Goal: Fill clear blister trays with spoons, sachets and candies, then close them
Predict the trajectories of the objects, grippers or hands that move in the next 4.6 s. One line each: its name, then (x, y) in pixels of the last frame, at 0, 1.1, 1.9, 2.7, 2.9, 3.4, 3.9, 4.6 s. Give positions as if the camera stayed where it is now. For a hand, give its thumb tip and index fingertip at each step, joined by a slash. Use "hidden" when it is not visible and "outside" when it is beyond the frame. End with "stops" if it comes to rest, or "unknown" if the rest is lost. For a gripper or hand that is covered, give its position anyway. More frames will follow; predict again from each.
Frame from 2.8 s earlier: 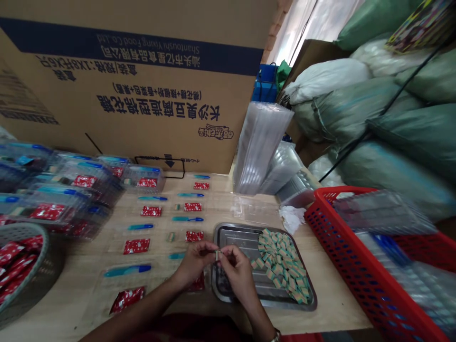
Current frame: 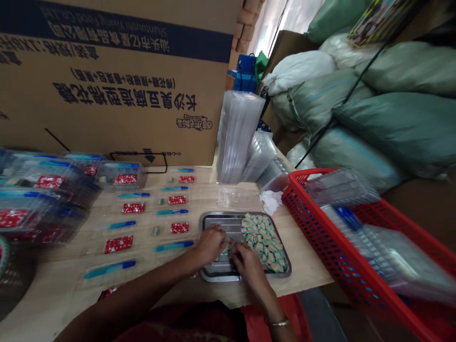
stack of green-beige candies: hidden (217, 238) (213, 244) (207, 243) (208, 244) (210, 247) (206, 250) (147, 261)
left hand: (223, 245)/(224, 250) (218, 250)/(219, 240) (216, 245)/(215, 243) (210, 247)/(209, 242) (210, 247)/(210, 244) (210, 251)/(210, 246) (209, 249)/(207, 246) (158, 267)/(155, 254)
right hand: (235, 255)/(230, 256) (232, 239)/(225, 240) (214, 244)/(216, 247) (226, 246)/(220, 249) (222, 250)/(219, 252) (219, 251)/(214, 252) (212, 252)/(210, 255) (160, 262)/(158, 261)

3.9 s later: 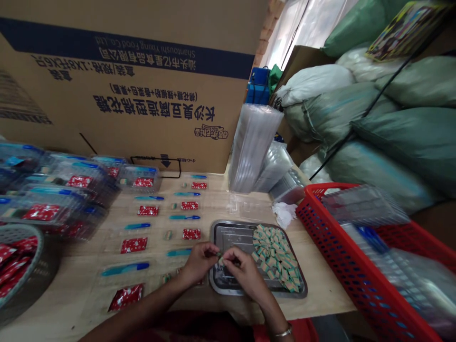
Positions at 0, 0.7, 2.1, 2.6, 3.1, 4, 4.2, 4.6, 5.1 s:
stack of green-beige candies: (220, 258) (168, 261) (130, 214) stops
stack of green-beige candies: hidden hidden hidden hidden hidden (230, 251) (224, 246) (226, 250) (220, 248)
left hand: (223, 258)/(220, 255) (173, 271)/(170, 258) (133, 234)/(129, 216) (135, 224)/(132, 216) (143, 214)/(137, 211) (234, 251)/(230, 250) (228, 247)/(224, 243) (231, 250)/(228, 248) (224, 248)/(219, 244)
right hand: (225, 261)/(223, 264) (175, 266)/(172, 265) (131, 212)/(129, 215) (244, 244)/(243, 240) (253, 259)/(249, 257) (247, 253)/(242, 256) (242, 255)/(239, 257) (228, 249)/(227, 253) (230, 251)/(226, 252)

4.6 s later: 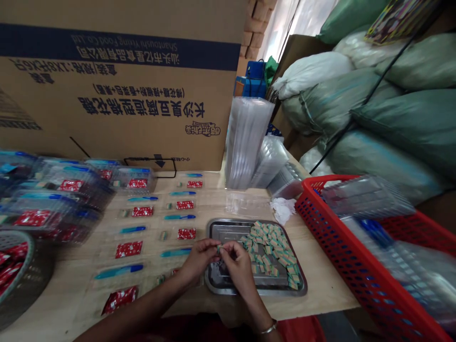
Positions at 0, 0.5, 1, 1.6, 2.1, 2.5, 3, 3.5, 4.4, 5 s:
stack of green-beige candies: (219, 249) (213, 247) (218, 248) (220, 249) (215, 250) (215, 255) (196, 254) (136, 269) (95, 260) (104, 253)
left hand: (224, 249)/(222, 246) (217, 247)/(214, 243) (219, 251)/(217, 245) (220, 249)/(216, 246) (219, 252)/(215, 247) (219, 259)/(216, 253) (195, 259)/(197, 256) (124, 274)/(125, 261) (91, 265)/(89, 248) (140, 241)/(143, 235)
right hand: (221, 248)/(221, 252) (226, 249)/(222, 250) (217, 251)/(216, 257) (223, 246)/(223, 248) (241, 255)/(237, 256) (224, 262)/(220, 265) (200, 258)/(195, 260) (141, 267)/(136, 270) (102, 257)/(95, 258) (254, 266)/(248, 266)

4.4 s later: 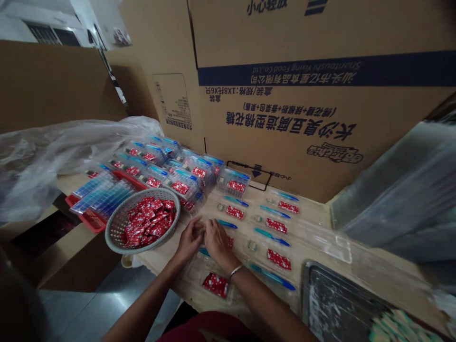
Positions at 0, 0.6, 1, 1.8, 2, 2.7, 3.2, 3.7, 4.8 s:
stack of green-beige candies: hidden hidden hidden hidden (387, 325) (380, 330) (357, 320) (346, 311) (355, 320)
left hand: (201, 234)/(201, 219) (243, 238)/(243, 233) (380, 313)/(383, 321) (369, 308)/(380, 306) (384, 322)/(379, 311) (400, 341)/(377, 326) (366, 325)/(354, 315) (358, 324)/(349, 315) (360, 323)/(350, 312)
right hand: (208, 231)/(203, 229) outside (408, 324)/(387, 314) outside (412, 336)/(398, 332) (389, 331)/(376, 327) (386, 338)/(369, 328) (379, 341)/(363, 330) outside

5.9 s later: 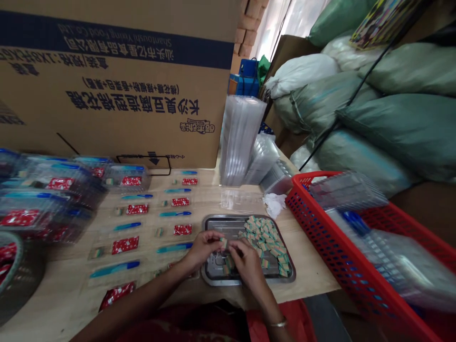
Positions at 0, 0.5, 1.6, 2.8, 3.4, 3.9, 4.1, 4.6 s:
stack of green-beige candies: (223, 243) (224, 250) (186, 262) (75, 312) (88, 309) (88, 309) hidden hidden
clear blister tray with spoon and sachet: (113, 286) (113, 286) (113, 286) (113, 286) (113, 286) (113, 286) (121, 287) (122, 298)
clear blister tray with spoon and sachet: (175, 262) (175, 262) (175, 262) (175, 262) (175, 262) (175, 262) (176, 267) (179, 275)
left hand: (228, 244)/(224, 239) (226, 249)/(223, 244) (190, 272)/(190, 252) (70, 318)/(78, 302) (118, 249)/(134, 223) (191, 272)/(196, 243) (137, 276)/(140, 256) (101, 339)/(109, 296)
right hand: (229, 250)/(223, 251) (231, 252)/(227, 256) (187, 267)/(188, 270) (95, 305)/(83, 316) (114, 280)/(108, 255) (194, 259)/(188, 255) (181, 282)/(181, 262) (183, 286)/(173, 263)

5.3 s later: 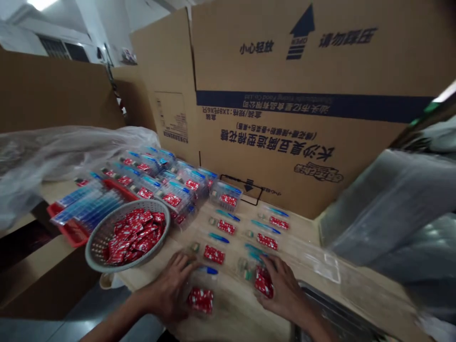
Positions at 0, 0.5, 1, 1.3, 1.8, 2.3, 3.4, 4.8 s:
clear blister tray with spoon and sachet: (199, 291) (213, 246) (213, 262) (214, 262) (211, 267) (213, 268) (214, 275) hidden
clear blister tray with spoon and sachet: (259, 273) (257, 264) (255, 268) (255, 267) (254, 266) (262, 250) (257, 253) (260, 257)
clear blister tray with spoon and sachet: (211, 249) (214, 249) (215, 263) (215, 264) (212, 270) (213, 271) (214, 278) hidden
clear blister tray with spoon and sachet: (259, 261) (258, 267) (256, 271) (255, 269) (255, 269) (263, 252) (257, 254) (261, 258)
clear blister tray with spoon and sachet: (224, 222) (224, 222) (224, 222) (224, 222) (224, 222) (224, 222) (225, 225) (224, 272)
clear blister tray with spoon and sachet: (264, 236) (264, 236) (264, 236) (264, 236) (264, 236) (264, 236) (257, 257) (260, 261)
left hand: (188, 313)/(206, 263) (204, 261)/(220, 227) (203, 277)/(220, 240) (202, 277)/(220, 240) (205, 281)/(213, 239) (208, 260)/(206, 237) (220, 238)/(227, 221) (250, 244)/(251, 225)
right hand: (264, 289)/(259, 254) (261, 285)/(257, 246) (263, 300)/(257, 247) (265, 295)/(256, 245) (257, 291)/(255, 245) (266, 272)/(259, 229) (264, 278)/(257, 234) (264, 281)/(260, 237)

